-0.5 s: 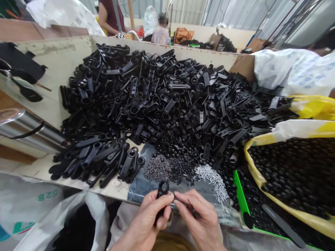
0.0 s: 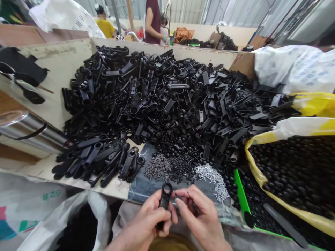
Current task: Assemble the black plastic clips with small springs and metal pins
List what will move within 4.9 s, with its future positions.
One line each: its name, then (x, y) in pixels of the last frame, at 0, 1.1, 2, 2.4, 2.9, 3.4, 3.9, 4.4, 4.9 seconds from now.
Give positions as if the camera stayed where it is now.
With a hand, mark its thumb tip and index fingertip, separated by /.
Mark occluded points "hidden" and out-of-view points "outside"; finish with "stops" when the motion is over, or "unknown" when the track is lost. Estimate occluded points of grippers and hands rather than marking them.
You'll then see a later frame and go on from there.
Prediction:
black plastic clip body with ring end: (165, 199) (160, 190) (157, 187) (155, 187) (152, 185) (157, 183) (163, 181) (155, 178) (162, 179)
flat black plastic clip lever: hidden hidden hidden hidden hidden hidden (176, 185) (174, 193) (171, 186)
thin metal pick tool: (175, 204) hidden (163, 193) (160, 192) (172, 204) (202, 138) (181, 189) (179, 199) hidden
left hand: (174, 213)/(176, 199) (160, 196)/(160, 184) (160, 190)/(163, 190) (160, 190)/(161, 189) (162, 189)/(156, 182) unknown
right hand: (178, 198)/(174, 195) (169, 203)/(161, 194) (178, 200)/(164, 190) (176, 202)/(164, 189) (178, 206)/(176, 201) (208, 141)/(207, 143) (186, 192)/(184, 193) (179, 199)/(173, 191) (179, 195)/(173, 188)

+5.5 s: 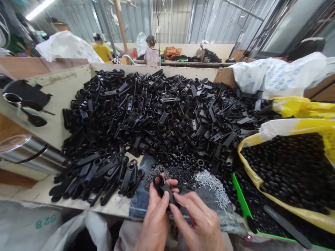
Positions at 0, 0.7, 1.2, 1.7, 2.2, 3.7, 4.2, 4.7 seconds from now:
black plastic clip body with ring end: (161, 188) (162, 184) (164, 183) (165, 183) (164, 197) hidden hidden hidden
flat black plastic clip lever: (169, 195) (168, 193) (169, 191) (167, 190) (161, 202) hidden hidden hidden
black plastic clip body with ring end: hidden hidden hidden hidden hidden (142, 129) (148, 168) (154, 218)
thin metal pick tool: hidden hidden hidden (173, 201) hidden (151, 125) hidden hidden
right hand: (177, 205)/(171, 198) (176, 205)/(172, 195) (177, 202)/(171, 193) (174, 200)/(169, 194) (163, 194)/(162, 190) (140, 130)/(145, 139) unknown

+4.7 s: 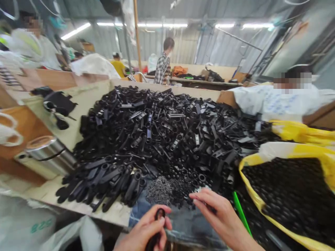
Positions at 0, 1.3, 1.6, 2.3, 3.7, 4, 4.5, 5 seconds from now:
black plastic clip body with ring end: (156, 229) hidden (173, 216) (169, 231) (166, 231) (165, 232) (165, 239) (162, 238)

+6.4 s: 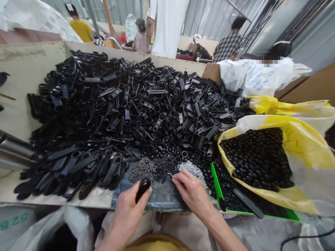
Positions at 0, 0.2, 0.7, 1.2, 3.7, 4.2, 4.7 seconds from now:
black plastic clip body with ring end: (142, 190) (138, 187) (137, 191) (139, 191) hidden (149, 199) (151, 195)

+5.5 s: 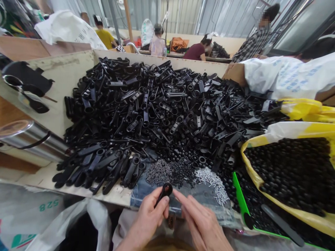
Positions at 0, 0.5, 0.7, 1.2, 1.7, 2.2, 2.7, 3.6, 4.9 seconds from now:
black plastic clip body with ring end: (164, 195) (164, 194) (164, 194) (165, 198) (151, 188) (166, 201) (161, 185) (164, 184) (169, 197)
flat black plastic clip lever: hidden hidden hidden hidden hidden hidden (178, 195) (166, 193) (169, 208)
thin metal pick tool: hidden (172, 198) (172, 198) (175, 207) (179, 217) hidden hidden hidden (188, 189)
left hand: (171, 194)/(172, 194) (171, 193)/(172, 199) (172, 193)/(172, 196) (169, 197)/(171, 199) (161, 192)/(157, 183) (173, 194)/(175, 198) (161, 187)/(165, 175) (165, 185)/(165, 176) (169, 201)/(175, 188)
right hand: (187, 210)/(174, 193) (184, 205)/(170, 194) (185, 205)/(170, 196) (178, 210)/(170, 204) (189, 228)/(184, 225) (222, 165)/(217, 168) (183, 193)/(177, 182) (170, 191)/(168, 190) (171, 198)/(174, 187)

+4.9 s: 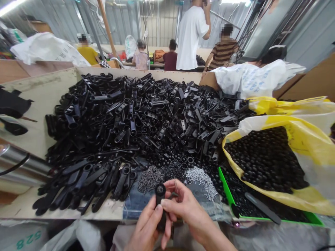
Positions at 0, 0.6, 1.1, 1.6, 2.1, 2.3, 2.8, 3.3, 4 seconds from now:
black plastic clip body with ring end: (160, 202) (163, 206) (162, 203) (167, 193) (161, 197) (139, 190) (93, 189) hidden hidden
flat black plastic clip lever: (161, 213) (160, 213) (158, 209) (164, 199) (158, 203) (137, 195) hidden hidden hidden
black plastic clip body with ring end: hidden hidden hidden hidden hidden hidden (140, 161) (151, 233) (155, 210)
thin metal pick tool: (177, 190) (175, 201) hidden hidden hidden hidden (145, 159) (179, 241) hidden
left hand: (160, 206)/(167, 193) (163, 214)/(165, 200) (163, 210)/(165, 208) (160, 208)/(164, 205) (153, 208)/(158, 207) (132, 200)/(134, 209) (98, 181)/(92, 175) (154, 212)/(166, 214) (164, 193)/(166, 193)
right hand: (161, 202)/(164, 192) (159, 210)/(159, 205) (162, 204)/(166, 207) (166, 190)/(170, 195) (156, 194)/(158, 197) (136, 190)/(139, 192) (147, 164)/(148, 166) (171, 221)/(155, 220) (184, 169)/(187, 175)

